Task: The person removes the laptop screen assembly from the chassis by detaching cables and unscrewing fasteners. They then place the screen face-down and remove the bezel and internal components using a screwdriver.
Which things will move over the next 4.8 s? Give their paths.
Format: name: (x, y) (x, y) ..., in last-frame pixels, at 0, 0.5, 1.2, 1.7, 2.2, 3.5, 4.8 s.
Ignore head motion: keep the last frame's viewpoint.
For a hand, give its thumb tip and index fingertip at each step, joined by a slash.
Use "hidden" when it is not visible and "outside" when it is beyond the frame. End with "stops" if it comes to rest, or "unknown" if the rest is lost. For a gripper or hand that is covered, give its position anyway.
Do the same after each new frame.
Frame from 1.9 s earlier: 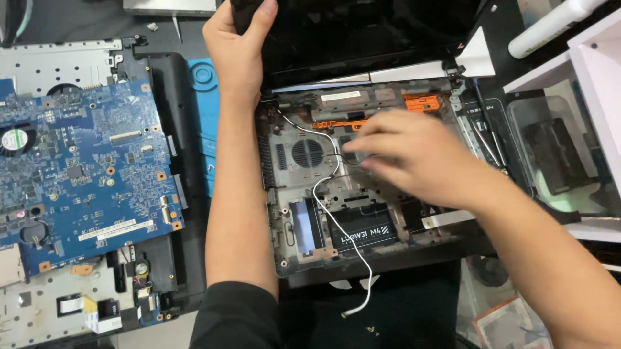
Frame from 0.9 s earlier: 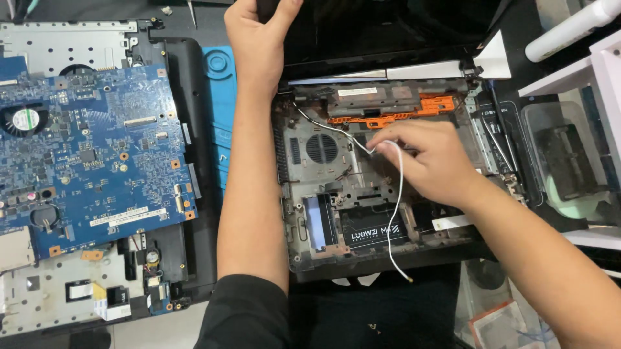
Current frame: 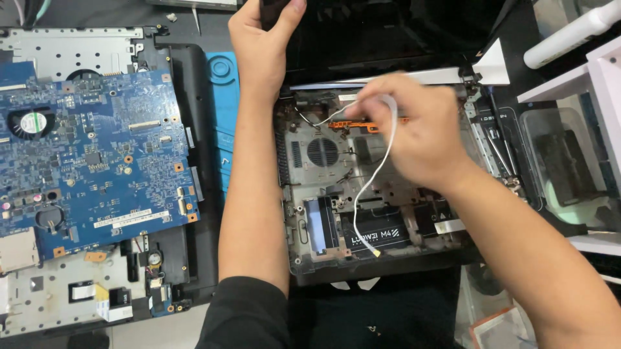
laptop screen assembly: (383, 31) (385, 27) (380, 31) (397, 11) outside hidden hidden
black Acer screen bezel: (380, 68) (383, 67) (384, 64) (406, 51) (421, 48) hidden hidden
laptop bottom chassis with orange latch: (386, 179) (386, 179) (380, 178) (375, 178) (378, 178) (389, 163) (405, 180)
white antenna cable: (393, 111) (458, 96) (405, 163) (405, 163) (435, 150) (361, 110) hidden
left hand: (300, 3)/(296, 5) (299, 2)/(296, 9) (289, 0)/(286, 3) outside outside (26, 22)/(44, 16) unknown
right hand: (366, 97)/(362, 96) (420, 100)/(412, 99) (460, 246)/(474, 212) (456, 234)/(462, 210) (461, 233)/(464, 209) (442, 267)/(443, 244) (414, 232)/(410, 207)

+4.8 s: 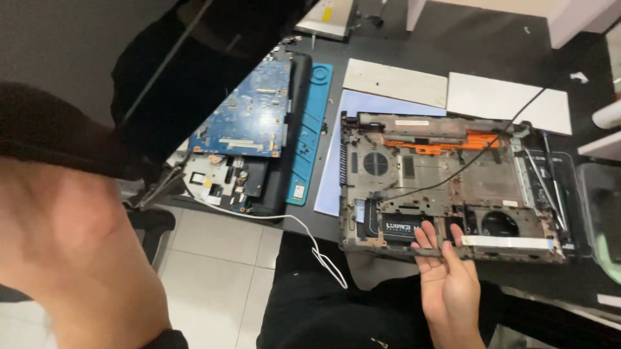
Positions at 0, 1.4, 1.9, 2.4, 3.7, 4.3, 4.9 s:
laptop screen assembly: hidden (208, 34) (271, 41) (475, 114) (451, 175) (465, 179) (457, 179)
black Acer screen bezel: hidden (286, 108) (328, 130) (467, 214) (447, 225) (461, 230) (452, 230)
laptop bottom chassis with orange latch: (446, 186) hidden hidden (232, 126) stops
white antenna cable: hidden (270, 245) (281, 248) (409, 286) (409, 270) (434, 287) (434, 287)
right hand: (450, 245)/(452, 225) (292, 121)/(285, 124) (309, 153)/(306, 146) outside/(589, 193) (564, 251)/(557, 225) (568, 249)/(586, 237) (560, 252)/(582, 239)

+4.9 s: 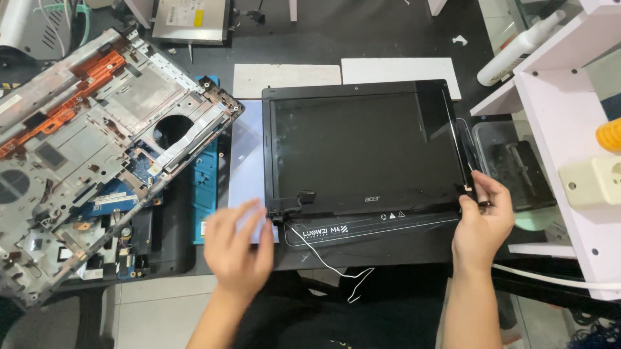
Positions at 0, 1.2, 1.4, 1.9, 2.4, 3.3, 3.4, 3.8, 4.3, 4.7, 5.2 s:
laptop screen assembly: (364, 149) (360, 151) (362, 150) (357, 149) (362, 149) (360, 147) (360, 148) (363, 154) (350, 145) (361, 155) (360, 157)
left hand: (270, 220)/(266, 204) (277, 253)/(277, 247) (270, 243)/(270, 235) (289, 213)/(294, 193) (277, 211)/(274, 207) (277, 203)/(275, 196) (277, 204)/(273, 193) (294, 209)/(278, 182) (307, 219)/(296, 186) (313, 227)/(295, 188) (314, 228)/(295, 188)
right hand: (462, 194)/(475, 177) (455, 198)/(462, 191) (464, 195)/(470, 191) (483, 213)/(480, 197) (470, 218)/(483, 199) (476, 213)/(479, 198) (477, 213)/(481, 198) (460, 144)/(476, 131) (414, 93)/(425, 73) (445, 111)/(455, 110) (411, 95)/(422, 95)

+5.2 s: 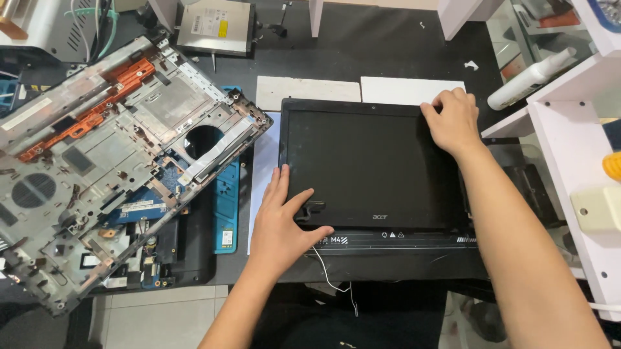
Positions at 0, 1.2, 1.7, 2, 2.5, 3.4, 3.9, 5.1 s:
black Acer screen bezel: (379, 217) (380, 215) (379, 213) (380, 216) (381, 215) (379, 211) (379, 213) (390, 200)
left hand: (328, 233)/(311, 193) (329, 231)/(311, 192) (329, 230)/(311, 191) (329, 230)/(311, 192) (328, 231)/(312, 192) (325, 229)/(309, 189) (328, 231)/(309, 188) (325, 223)/(282, 157)
right hand: (424, 108)/(434, 109) (418, 117)/(427, 106) (417, 114)/(424, 103) (414, 119)/(421, 106) (357, 114)/(360, 103) (309, 107)/(309, 100) (300, 108)/(306, 95) (318, 74)/(323, 64)

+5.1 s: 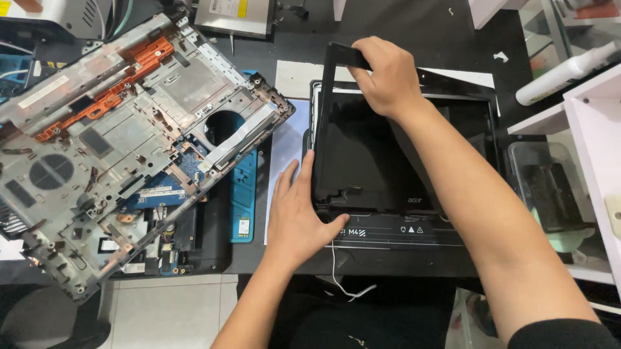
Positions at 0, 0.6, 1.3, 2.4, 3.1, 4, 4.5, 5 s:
laptop screen assembly: (393, 155) (406, 155) (420, 157) (420, 153) (413, 150) stops
black Acer screen bezel: (414, 201) (417, 199) (411, 201) (409, 187) (428, 180) (436, 162) (407, 195) (200, 174)
left hand: (344, 220)/(305, 149) (343, 215)/(308, 160) (340, 218)/(319, 161) (310, 177)/(306, 149) (323, 176)/(320, 142) (333, 136)/(329, 101) (268, 167)/(272, 146) (22, 247)/(20, 211)
right hand: (347, 63)/(353, 53) (380, 90)/(386, 71) (487, 137)/(520, 122) (513, 118)/(529, 95) (586, 97)/(616, 65) (599, 92)/outside (586, 143)/(580, 114) (507, 235)/(511, 222)

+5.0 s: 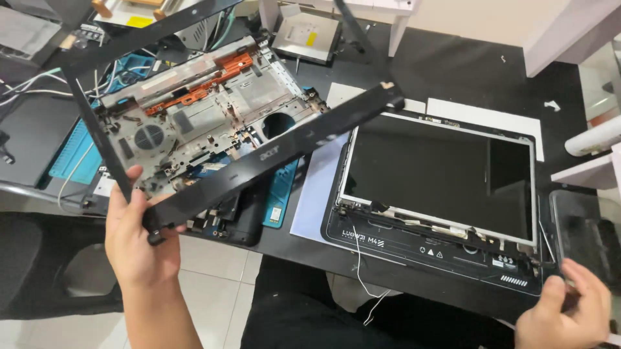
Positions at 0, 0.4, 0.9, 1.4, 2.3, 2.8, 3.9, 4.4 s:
laptop screen assembly: (439, 182) (439, 182) (457, 179) (460, 179) (454, 175) (457, 178) (445, 174) (445, 169)
black Acer screen bezel: (270, 153) (223, 162) (240, 151) (236, 156) stops
left hand: (137, 194)/(141, 170) (101, 199)/(105, 181) (132, 202)/(127, 199) unknown
right hand: (554, 284)/(560, 271) (524, 278)/(528, 268) (512, 274)/(532, 263) (541, 278)/(566, 262) (531, 272)/(556, 262) (534, 274)/(555, 264) (486, 250)/(481, 236) (493, 244)/(495, 237)

